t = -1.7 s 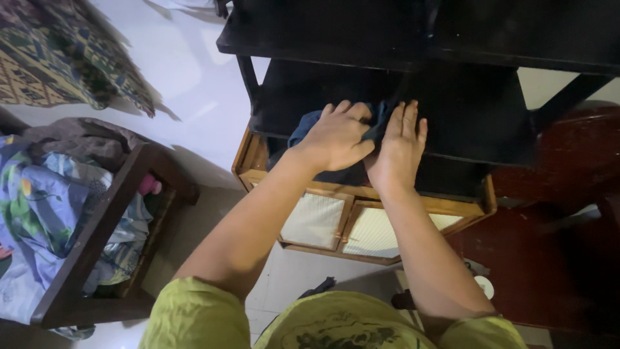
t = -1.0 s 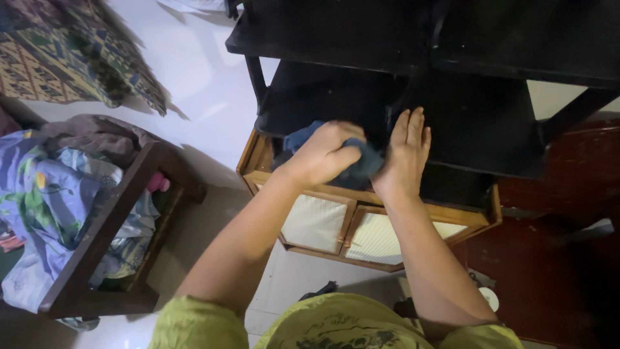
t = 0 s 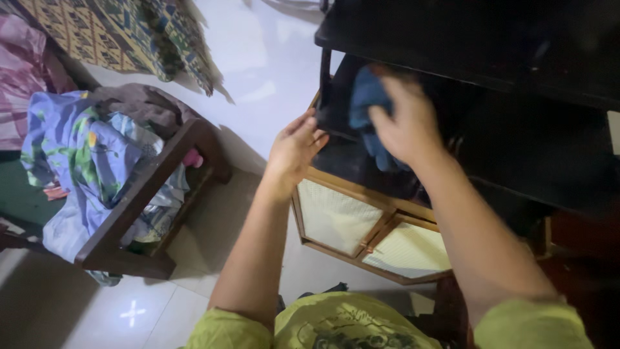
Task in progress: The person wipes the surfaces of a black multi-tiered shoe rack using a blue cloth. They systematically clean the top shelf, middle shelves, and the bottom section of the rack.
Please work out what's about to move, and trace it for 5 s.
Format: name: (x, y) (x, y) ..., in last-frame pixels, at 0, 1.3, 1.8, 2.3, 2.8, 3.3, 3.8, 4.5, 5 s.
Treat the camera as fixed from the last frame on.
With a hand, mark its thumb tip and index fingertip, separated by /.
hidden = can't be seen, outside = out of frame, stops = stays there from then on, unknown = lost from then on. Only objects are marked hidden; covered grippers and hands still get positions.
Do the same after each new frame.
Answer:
blue cloth: (369, 109) (395, 136) (382, 123) (376, 130) (388, 146) (409, 127) (406, 156) (378, 172) (441, 173)
left hand: (309, 121)/(316, 112) (329, 121)/(307, 92) (367, 135)/(313, 76) (366, 142)/(314, 74) (365, 144)/(317, 79) (370, 141)/(318, 77) (370, 139)/(318, 76) (364, 139)/(319, 77) (393, 161)/(374, 102)
right hand: (374, 110)/(383, 75) (398, 92)/(401, 81) (359, 68)/(367, 59) (359, 65)/(370, 50) (372, 92)/(374, 83) (408, 62)/(419, 47) (400, 125)/(425, 115) (399, 170)/(399, 139) (454, 177)/(446, 158)

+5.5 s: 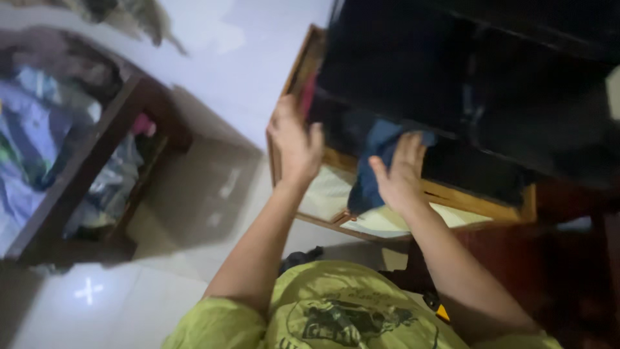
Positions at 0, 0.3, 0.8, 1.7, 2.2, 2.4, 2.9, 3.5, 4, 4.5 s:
blue cloth: (378, 163) (388, 169) (370, 136) (315, 150) (304, 230) (345, 200) (373, 137) (377, 122) (400, 139) (384, 150)
left hand: (317, 127)/(284, 100) (335, 127)/(308, 100) (336, 134)/(312, 107) (284, 120)/(257, 99) (237, 151)/(214, 140) (276, 148)/(237, 133) (367, 154)/(338, 123) (364, 162)/(328, 134) (365, 161)/(330, 132) (361, 161)/(326, 133)
right hand: (370, 154)/(410, 131) (366, 117)/(402, 104) (353, 69)/(374, 53) (322, 183)/(304, 164) (315, 223)/(296, 217) (357, 158)/(344, 145) (365, 123)/(362, 103) (386, 99)/(398, 100) (408, 125)/(419, 122) (397, 150)/(415, 132)

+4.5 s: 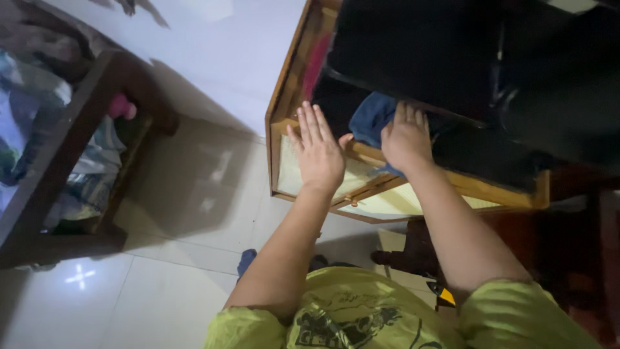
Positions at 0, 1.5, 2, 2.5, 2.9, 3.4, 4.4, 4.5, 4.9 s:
blue cloth: (374, 122) (361, 149) (335, 143) (328, 155) (345, 160) (348, 148) (365, 146) (367, 146) (377, 200)
left hand: (351, 134)/(313, 106) (303, 113)/(313, 82) (302, 121)/(320, 91) (309, 127)/(318, 88) (348, 136)/(343, 136) (418, 142)/(422, 128) (419, 173)/(411, 164) (416, 169)/(414, 165) (395, 166)/(383, 180)
right hand: (387, 122)/(405, 102) (358, 157)/(376, 118) (319, 115)/(332, 74) (323, 153)/(319, 112) (364, 149)/(370, 138) (441, 148)/(441, 144) (439, 144)/(439, 141) (439, 144)/(439, 141) (429, 165)/(438, 156)

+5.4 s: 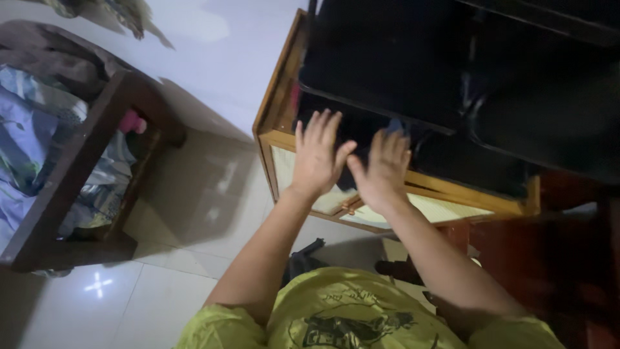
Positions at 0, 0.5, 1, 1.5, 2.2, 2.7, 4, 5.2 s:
blue cloth: (386, 138) (366, 134) (353, 128) (341, 146) (374, 146) (491, 206) (454, 194) (482, 204)
left hand: (354, 144)/(335, 112) (342, 149)/(329, 117) (339, 150)/(326, 116) (340, 151)/(307, 112) (330, 151)/(287, 95) (415, 190)/(417, 151) (441, 186)/(441, 168) (444, 184)/(439, 156)
right hand: (353, 153)/(392, 122) (362, 67)/(383, 60) (351, 48)/(371, 32) (312, 100)/(312, 71) (372, 172)/(358, 143) (511, 185)/(532, 179) (443, 157)/(437, 145) (495, 174)/(504, 179)

